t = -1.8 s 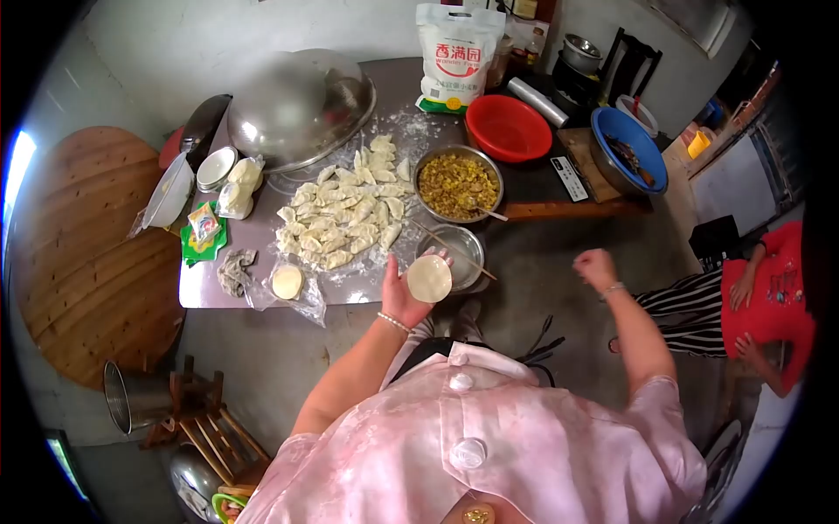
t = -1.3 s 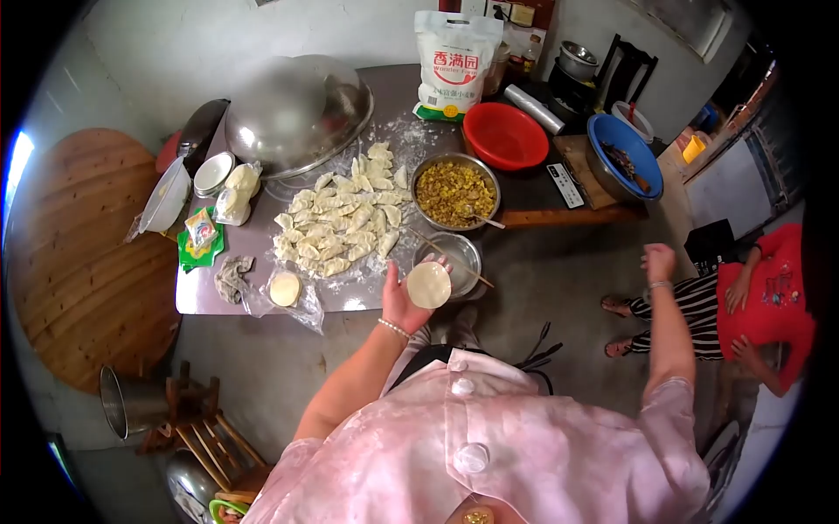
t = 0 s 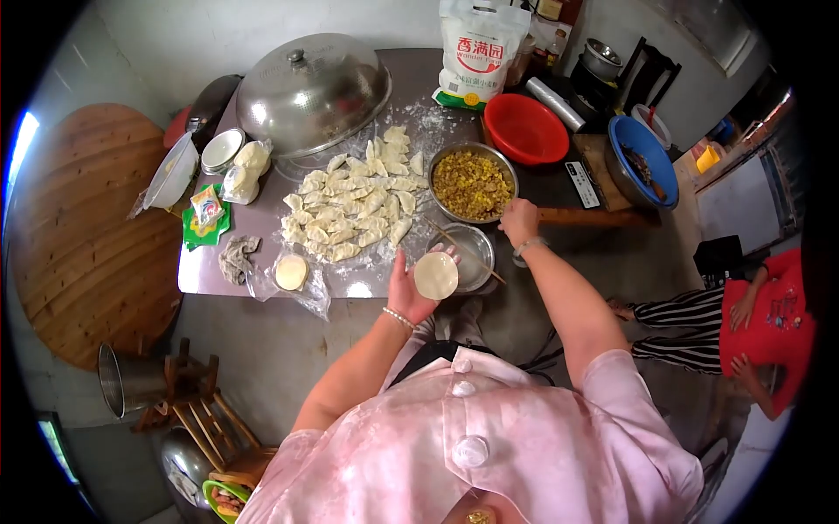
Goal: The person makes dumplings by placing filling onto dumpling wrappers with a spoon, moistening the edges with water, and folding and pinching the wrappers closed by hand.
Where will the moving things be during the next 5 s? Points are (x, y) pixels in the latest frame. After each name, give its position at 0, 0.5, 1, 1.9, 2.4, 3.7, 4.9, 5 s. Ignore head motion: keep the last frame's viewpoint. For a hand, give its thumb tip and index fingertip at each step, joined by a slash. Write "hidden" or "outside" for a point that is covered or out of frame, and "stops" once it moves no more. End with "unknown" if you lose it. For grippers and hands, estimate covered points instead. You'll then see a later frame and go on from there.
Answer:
metal spoon: (496, 210) (489, 195) (484, 211) (497, 209) (480, 218) (491, 218) (480, 216) (481, 217)
round dumpling wrapper: (435, 275) hidden hidden (439, 272) (431, 252) (430, 252) (434, 267) (433, 267)
right hand: (508, 206)/(505, 212) (500, 200)/(498, 204) (502, 210)/(495, 211) (514, 210)/(511, 210) (515, 219)/(511, 221) (521, 231)/(515, 225) (489, 216)/(485, 219) (496, 214)/(488, 219)

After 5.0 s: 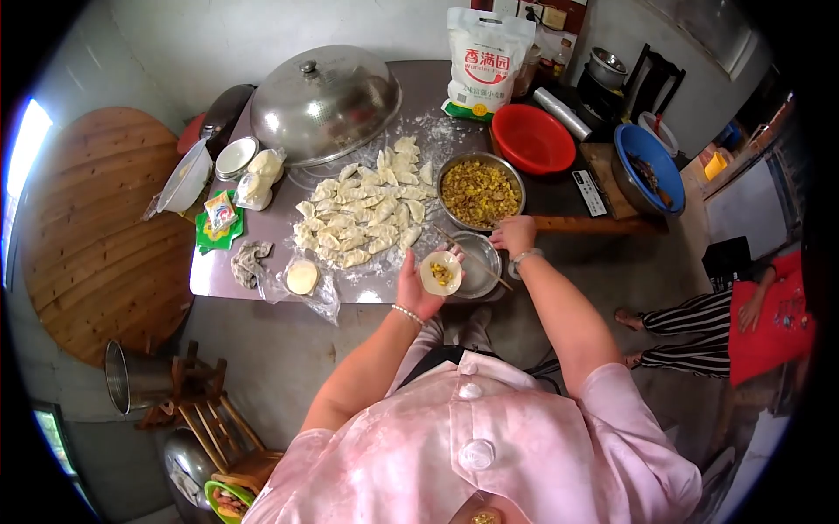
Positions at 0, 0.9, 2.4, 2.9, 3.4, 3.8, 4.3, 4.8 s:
metal spoon: (488, 224) (494, 222) (497, 214) (468, 261) (493, 234) (497, 224) (505, 222) (505, 222)
round dumpling wrapper: (440, 272) (441, 272) (440, 263) (440, 256) (441, 257) (441, 263) (445, 263) (450, 263)
left hand: (408, 249)/(445, 246) (408, 249)/(446, 246) (406, 243)/(443, 237) (407, 235)/(441, 227) (414, 237)/(444, 230) (414, 241)/(444, 235) (418, 240)/(449, 234) (423, 239)/(455, 232)
right hand: (503, 221)/(496, 226) (513, 226)/(512, 224) (523, 222)/(518, 221) (506, 277)/(501, 265) (525, 247)/(519, 240) (518, 224)/(513, 226) (557, 205)/(563, 198) (485, 289)/(474, 282)

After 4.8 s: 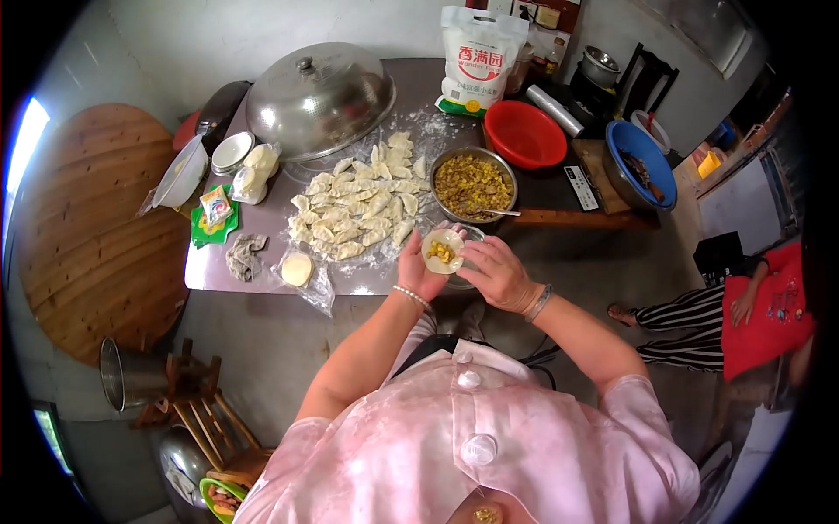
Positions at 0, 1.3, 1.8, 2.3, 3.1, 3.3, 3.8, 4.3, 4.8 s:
round dumpling wrapper: (443, 252) (460, 257) (463, 259) (469, 253) (464, 254) (463, 257) stops
left hand: (416, 229)/(448, 222) (453, 247)/(470, 233) (456, 251)/(474, 236) (462, 251)/(473, 235) (469, 253)/(467, 248) (469, 253)/(469, 248) (466, 251)/(469, 247) (474, 259)/(472, 251) (477, 260)/(475, 256)
right hand: (477, 276)/(466, 269) (477, 252)/(481, 250) (480, 251)/(482, 245) (485, 249)/(486, 238) (481, 256)/(482, 247) (480, 256)/(481, 251) (488, 265)/(488, 255) stops

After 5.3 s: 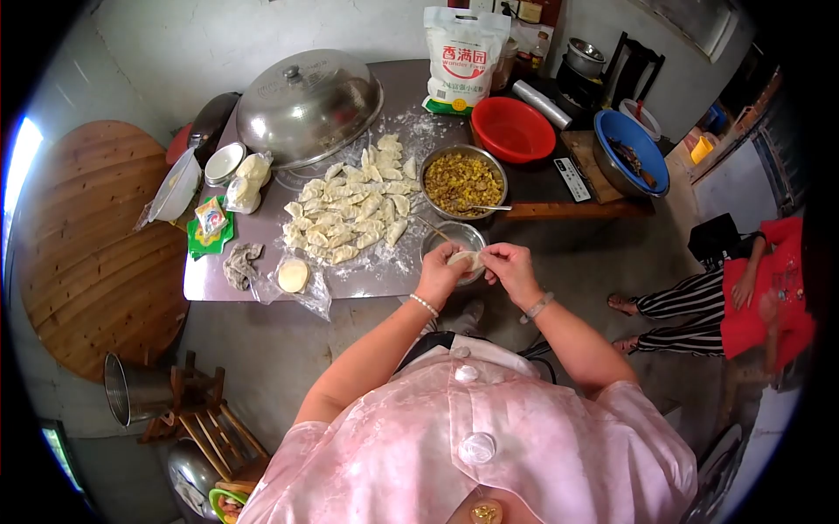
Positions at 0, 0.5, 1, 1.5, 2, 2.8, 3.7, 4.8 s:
left hand: (469, 258)/(471, 253) (470, 254)/(470, 251) (480, 266)/(477, 254) (477, 265)/(475, 244) (468, 257)/(467, 250) (468, 265)/(465, 258) (461, 265)/(458, 257) (457, 266)/(454, 264)

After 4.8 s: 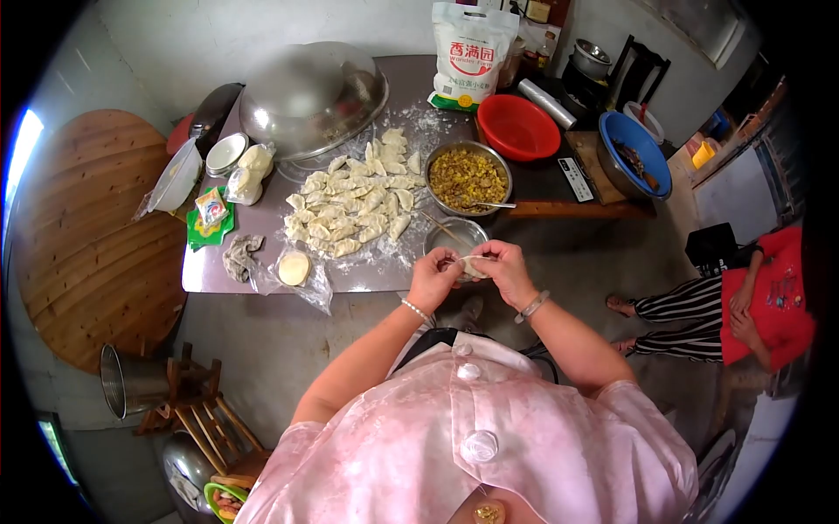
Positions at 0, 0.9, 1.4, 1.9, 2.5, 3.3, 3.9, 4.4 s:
round dumpling wrapper: (473, 266) (470, 260) (467, 263) (465, 261) (452, 264) (397, 276) (373, 252) (376, 239)
left hand: (462, 262)/(459, 260) (461, 265)/(460, 256) (461, 262)/(459, 263) (456, 263)/(454, 261) (459, 274)/(457, 261) (401, 281)/(398, 278) (377, 255)/(374, 252) (375, 249)/(373, 247)
right hand: (474, 260)/(472, 258) (468, 260)/(467, 253) (468, 263)/(468, 260) (464, 264)/(462, 259) (452, 261)/(449, 256) (481, 273)/(478, 272) (486, 272)/(483, 271) (491, 273)/(486, 272)

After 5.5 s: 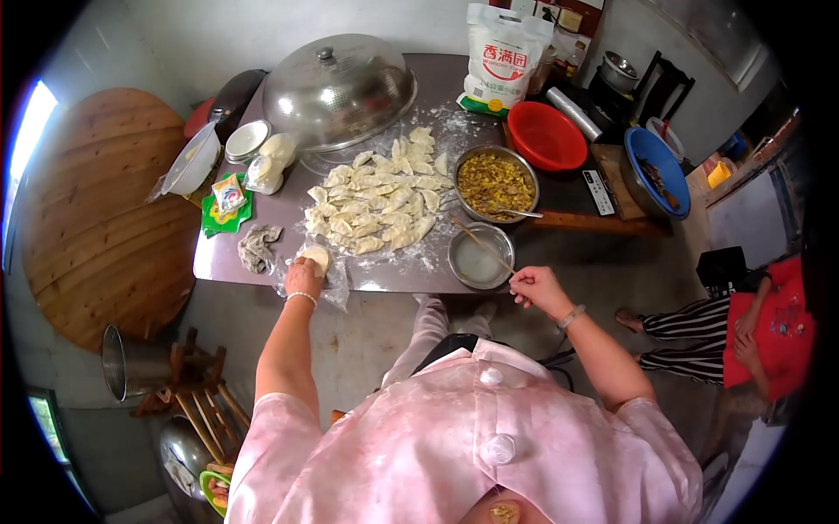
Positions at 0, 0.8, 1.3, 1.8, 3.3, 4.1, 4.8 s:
wooden chopstick: (484, 245) (485, 247) (484, 245) (476, 238) (482, 242) (501, 261) (502, 262)
round dumpling wrapper: (316, 258) (315, 257) (322, 264) (382, 249) (442, 274) (439, 273) (459, 262)
left hand: (318, 278)/(314, 267) (318, 273)/(316, 272) (311, 252)/(307, 254) (376, 233)/(380, 234) (428, 261)/(444, 251) (417, 254)/(443, 251) (434, 244)/(462, 239)
right hand: (513, 284)/(512, 285) (514, 284)/(513, 286) (511, 281)/(510, 283) (483, 276)/(481, 260) (506, 258)/(499, 257) (526, 278)/(514, 270) (534, 281)/(524, 270)

